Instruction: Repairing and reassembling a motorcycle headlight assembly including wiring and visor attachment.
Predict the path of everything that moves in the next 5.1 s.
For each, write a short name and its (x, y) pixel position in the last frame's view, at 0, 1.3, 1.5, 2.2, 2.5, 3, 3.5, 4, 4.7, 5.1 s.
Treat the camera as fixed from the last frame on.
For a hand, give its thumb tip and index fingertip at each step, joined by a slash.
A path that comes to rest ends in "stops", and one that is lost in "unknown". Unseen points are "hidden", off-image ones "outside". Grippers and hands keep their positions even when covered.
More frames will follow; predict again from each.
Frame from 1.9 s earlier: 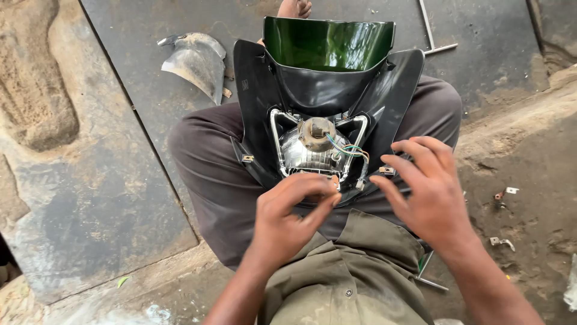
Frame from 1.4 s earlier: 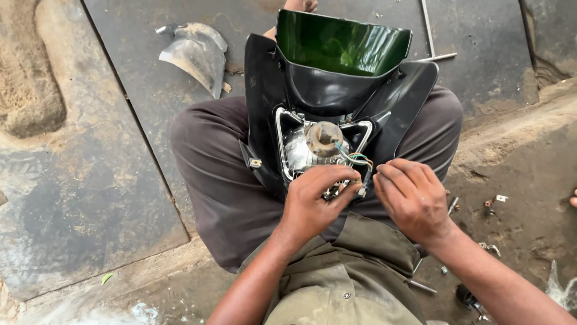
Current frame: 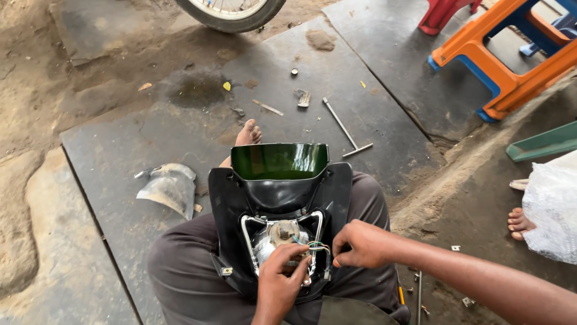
brass-coloured metal clip nut: hidden hidden hidden (351, 294) (342, 283) (337, 265) (340, 268) (341, 268) (340, 270) (340, 274)
left hand: (309, 258)/(307, 247) (337, 256)/(327, 271) (367, 302)/(350, 299) (344, 301)/(360, 285) (346, 289)/(348, 275) (338, 271)/(335, 261) (338, 274)/(335, 266) (339, 277)/(337, 269) (338, 275)/(331, 268) (337, 278)/(333, 274)
right hand: (337, 264)/(339, 261) (343, 277)/(342, 251) (348, 282)/(339, 250) (350, 279)/(342, 249) (350, 280)/(341, 250) (351, 285)/(341, 251) (352, 286)/(342, 252) (353, 287)/(343, 254) (354, 286)/(340, 259) (356, 279)/(341, 266)

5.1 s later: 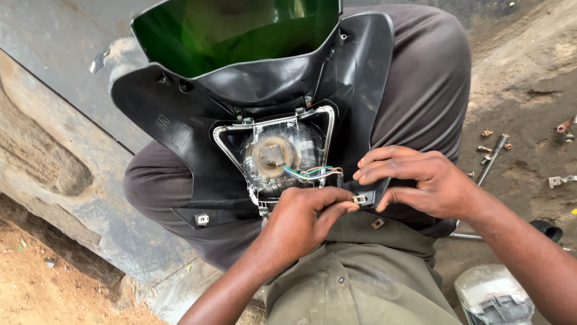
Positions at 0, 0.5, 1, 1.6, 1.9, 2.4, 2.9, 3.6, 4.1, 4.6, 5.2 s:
black headlight cowl with green visor: (269, 101) (270, 94) (273, 91) (272, 86) (271, 85) (269, 87) (273, 86) (273, 80) (275, 78) (277, 80) (275, 92)
left hand: (352, 206)/(351, 196) (351, 200)/(348, 194) (350, 195)/(347, 216) (350, 194)/(341, 216) (352, 193)/(340, 216) (351, 194)/(342, 215) (338, 191)/(344, 191) (350, 196)/(340, 221) (348, 191)/(341, 214) (343, 202)/(343, 195) (354, 199)/(341, 215)
right hand: (385, 196)/(366, 181) (380, 196)/(358, 176) (378, 204)/(365, 184) (376, 200)/(361, 185) (375, 198)/(359, 184) (374, 197)/(358, 184) (372, 207)/(360, 186) (369, 204)/(362, 184) (365, 197)/(359, 178) (372, 208)/(363, 184) (370, 211)/(366, 193)

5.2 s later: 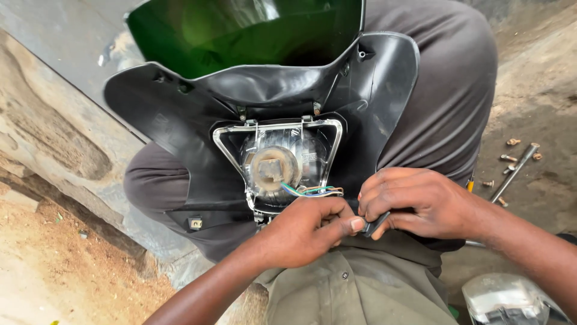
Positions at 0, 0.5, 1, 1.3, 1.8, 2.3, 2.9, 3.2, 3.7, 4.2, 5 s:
black headlight cowl with green visor: (278, 108) (264, 145) (288, 114) (277, 124) (242, 164) (224, 170) (214, 171) (221, 171) (234, 183) stops
brass-coloured metal clip nut: (365, 227) hidden hidden hidden (366, 199) (366, 205) (362, 205) (359, 205) hidden hidden hidden
rusty metal clip nut: hidden (375, 246) (377, 241) (378, 238) (379, 232) (378, 232) (378, 232) (378, 232) (378, 232) (378, 232) (376, 272)
left hand: (361, 224)/(346, 237) (356, 218)/(353, 218) (350, 201)/(348, 203) (352, 216)/(358, 205) (349, 223)/(363, 202) (343, 226)/(360, 205) (347, 225)/(349, 207) (351, 230)/(339, 218) (356, 235)/(344, 224) (314, 223)/(318, 204) (329, 300)/(332, 282)
right hand: (378, 236)/(375, 218) (378, 223)/(375, 213) (385, 171)/(379, 165) (388, 191)/(376, 165) (386, 239)/(379, 223) (365, 250)/(368, 224) (361, 230)/(364, 212) (364, 230)/(366, 213) (402, 231)/(405, 202) (477, 222)/(483, 212) (389, 276)/(389, 271)

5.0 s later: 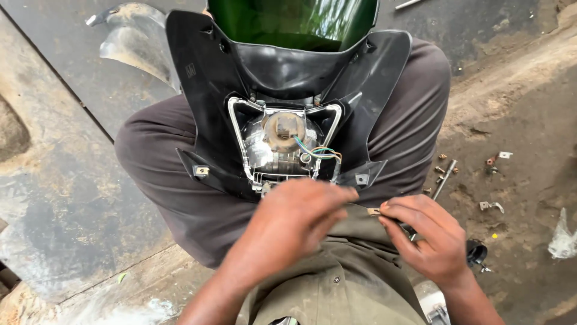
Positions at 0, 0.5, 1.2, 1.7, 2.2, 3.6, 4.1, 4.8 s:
black headlight cowl with green visor: (285, 92) (285, 92) (310, 84) (310, 80) (312, 72) (312, 64) stops
rusty metal clip nut: (373, 212) (353, 180) (366, 184) (370, 181) (371, 181) (369, 179) (368, 173) (368, 174)
left hand: (345, 217)/(352, 195) (352, 187)/(350, 173) (363, 190)/(360, 179) (364, 189)/(370, 167) (362, 185)/(366, 179) (345, 180)/(361, 173) (367, 195)/(352, 176) (364, 184)/(354, 182)
right hand: (381, 219)/(385, 208) (376, 193)/(406, 149) (374, 199)/(383, 155) (377, 197)/(381, 154) (379, 194)/(379, 178) stops

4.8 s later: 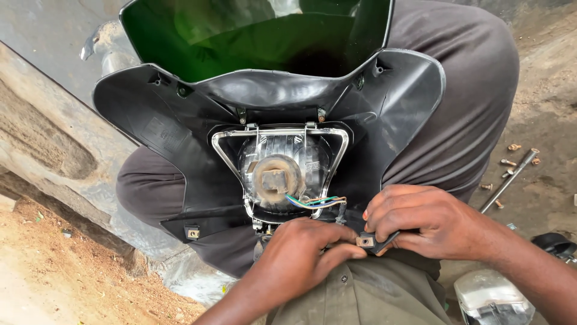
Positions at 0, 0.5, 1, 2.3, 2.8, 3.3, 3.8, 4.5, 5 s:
black headlight cowl with green visor: (279, 110) (283, 109) (285, 106) hidden hidden (290, 137) (279, 125) (286, 107) (289, 101)
rusty metal clip nut: (365, 242) (366, 241) (367, 243) hidden hidden hidden (370, 251) (375, 238) (373, 230)
left hand: (360, 254)/(353, 242) (357, 236)/(356, 247) (356, 243)/(354, 252) (211, 14)/(236, 15) outside (330, 150)/(329, 155) (359, 248)/(358, 264) (365, 238)/(365, 254) (361, 235)/(362, 243)

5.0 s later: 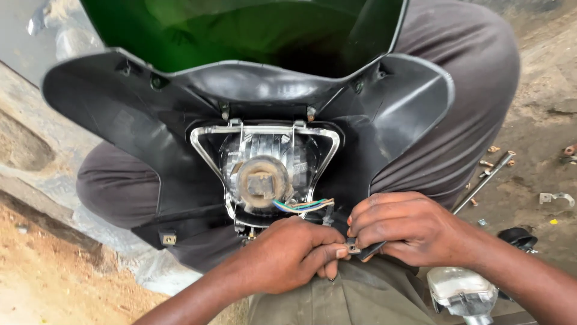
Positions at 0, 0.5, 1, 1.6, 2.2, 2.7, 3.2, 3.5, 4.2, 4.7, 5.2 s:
black headlight cowl with green visor: (267, 108) (265, 96) (260, 95) (270, 95) (277, 92) (275, 94) (279, 97) (277, 99) (262, 108) stops
rusty metal clip nut: (352, 246) (348, 239) (349, 238) (355, 237) (357, 237) (357, 239) (360, 238) (358, 258) (354, 322) outside outside
yellow and green screwdriver: hidden hidden hidden hidden hidden hidden hidden (487, 210) (464, 179) outside outside
left hand: (340, 252)/(341, 259) (339, 254)/(338, 237) (342, 253)/(337, 239) (345, 242)/(344, 243) (349, 236)/(344, 248) (348, 238)/(341, 252) (356, 243)/(350, 237) (346, 244)/(338, 249) outside/(349, 306) outside outside
right hand: (368, 251)/(365, 241) (355, 264)/(357, 238) (356, 257)/(358, 231) (371, 249)/(365, 226) (369, 248)/(370, 230) (370, 249)/(369, 230) (372, 248)/(372, 231) (376, 242)/(376, 231) (459, 190)/(473, 184) outside/(535, 306) outside

